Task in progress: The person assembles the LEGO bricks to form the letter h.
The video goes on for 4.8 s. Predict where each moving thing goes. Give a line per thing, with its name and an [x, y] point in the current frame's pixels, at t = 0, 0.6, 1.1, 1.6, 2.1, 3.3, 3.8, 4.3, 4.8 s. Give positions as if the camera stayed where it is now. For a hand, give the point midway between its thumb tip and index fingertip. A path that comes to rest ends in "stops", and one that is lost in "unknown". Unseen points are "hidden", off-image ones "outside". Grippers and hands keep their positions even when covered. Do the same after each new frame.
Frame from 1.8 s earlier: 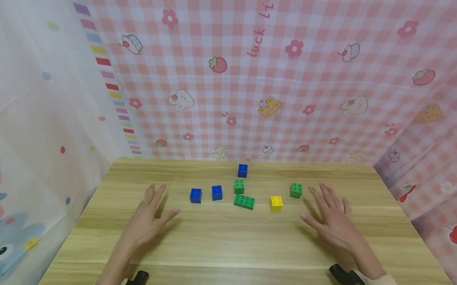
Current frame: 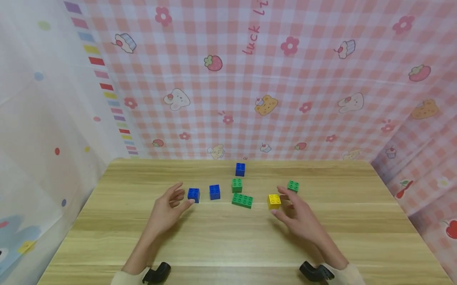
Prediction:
blue square brick: [193, 195] [193, 195] [193, 195] [194, 196] [197, 198] [207, 203] [211, 204] [215, 205] [220, 205]
yellow square brick: [274, 202] [274, 202] [274, 200] [273, 201] [272, 201] [268, 200] [266, 200] [263, 200] [258, 200]
left hand: [189, 189] [191, 188] [192, 192] [193, 194] [196, 196] [206, 201] [209, 202] [213, 203] [218, 204]
right hand: [271, 195] [268, 194] [267, 197] [268, 198] [267, 198] [263, 197] [261, 196] [258, 196] [253, 196]

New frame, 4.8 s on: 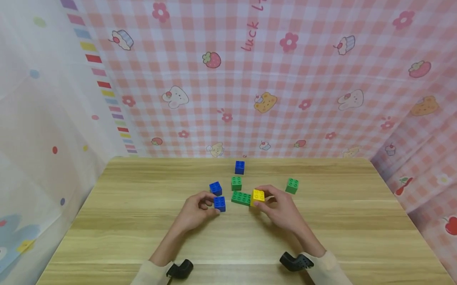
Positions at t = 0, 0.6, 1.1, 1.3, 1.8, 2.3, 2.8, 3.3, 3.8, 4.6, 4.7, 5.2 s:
blue square brick: [219, 203] [228, 207] [236, 208] [238, 209] [237, 213] stops
yellow square brick: [258, 198] [253, 197] [248, 196] [247, 197] [241, 200] [238, 203] stops
left hand: [218, 202] [226, 205] [234, 207] [235, 208] [234, 208] [235, 208] [235, 208] [235, 208] [235, 209] [235, 210] [235, 210] [231, 206]
right hand: [253, 194] [247, 194] [243, 194] [241, 194] [236, 198] [234, 200] [234, 199] [235, 200] [235, 202] [235, 203] [237, 201] [249, 193]

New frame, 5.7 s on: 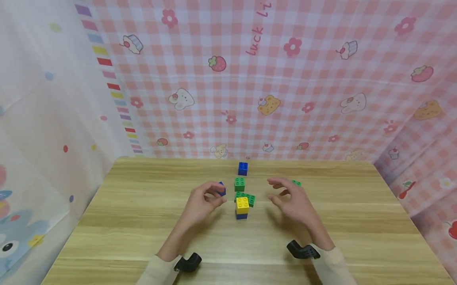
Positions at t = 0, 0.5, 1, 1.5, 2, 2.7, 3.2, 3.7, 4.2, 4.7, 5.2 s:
blue square brick: [222, 188] [222, 188] [222, 188] [222, 188] [219, 189] [218, 194] [218, 196] [218, 201] [218, 205] [219, 209] [222, 213]
green square brick: [296, 184] [296, 184] [296, 184] [296, 184] [294, 188] [293, 190] [291, 194] [290, 197] [287, 201] [281, 205] [274, 208]
left hand: [224, 192] [216, 186] [214, 185] [217, 186] [219, 185] [218, 192] [218, 195] [218, 199] [219, 203] [219, 207] [221, 211]
right hand: [265, 185] [281, 178] [288, 177] [290, 180] [288, 183] [287, 186] [286, 190] [284, 192] [280, 196] [274, 200] [268, 205]

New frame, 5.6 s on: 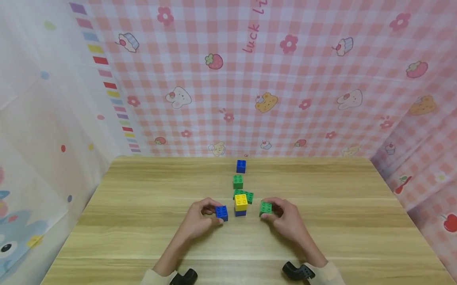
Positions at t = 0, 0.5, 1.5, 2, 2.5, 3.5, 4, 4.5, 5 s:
blue square brick: [221, 213] [223, 215] [230, 221] [232, 223] [237, 225] [236, 226] hidden hidden hidden
green square brick: [266, 209] [261, 212] [259, 212] [255, 215] [251, 217] [243, 221] stops
left hand: [222, 211] [223, 213] [230, 219] [232, 220] [236, 223] [239, 225] stops
right hand: [260, 206] [255, 209] [253, 208] [248, 211] [245, 213] [237, 218] stops

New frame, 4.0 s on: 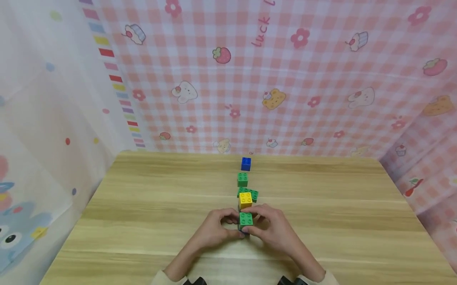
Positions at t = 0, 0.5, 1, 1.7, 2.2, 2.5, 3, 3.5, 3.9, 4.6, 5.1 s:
blue square brick: hidden hidden hidden hidden hidden hidden hidden [240, 232] [238, 230] [232, 223] [231, 218]
green square brick: [246, 221] [245, 221] [245, 222] [245, 222] [245, 222] [246, 222] [245, 223] [240, 221] [237, 219] [232, 214] [230, 208]
left hand: [244, 224] [244, 224] [244, 224] [245, 223] [245, 224] [244, 222] [245, 224] [239, 225] [236, 223] [231, 218] [230, 212]
right hand: [240, 217] [240, 217] [240, 218] [240, 218] [240, 219] [240, 219] [241, 218] [251, 207] [256, 199] [255, 192] [252, 190]

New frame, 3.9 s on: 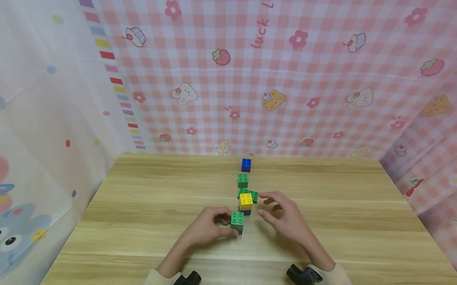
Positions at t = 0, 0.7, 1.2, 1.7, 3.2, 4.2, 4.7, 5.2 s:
blue square brick: [239, 231] [233, 224] [232, 220] [232, 216] stops
green square brick: [237, 220] [232, 215] [230, 209] [230, 206] stops
long green brick: [248, 195] [248, 195] [248, 195] [249, 194] [252, 193] [255, 187] [253, 185] [249, 187]
left hand: [237, 224] [231, 220] [230, 213] [230, 209] stops
right hand: [256, 200] [255, 193] [252, 191] [250, 192] [250, 192] [254, 185] [252, 183] [248, 184]

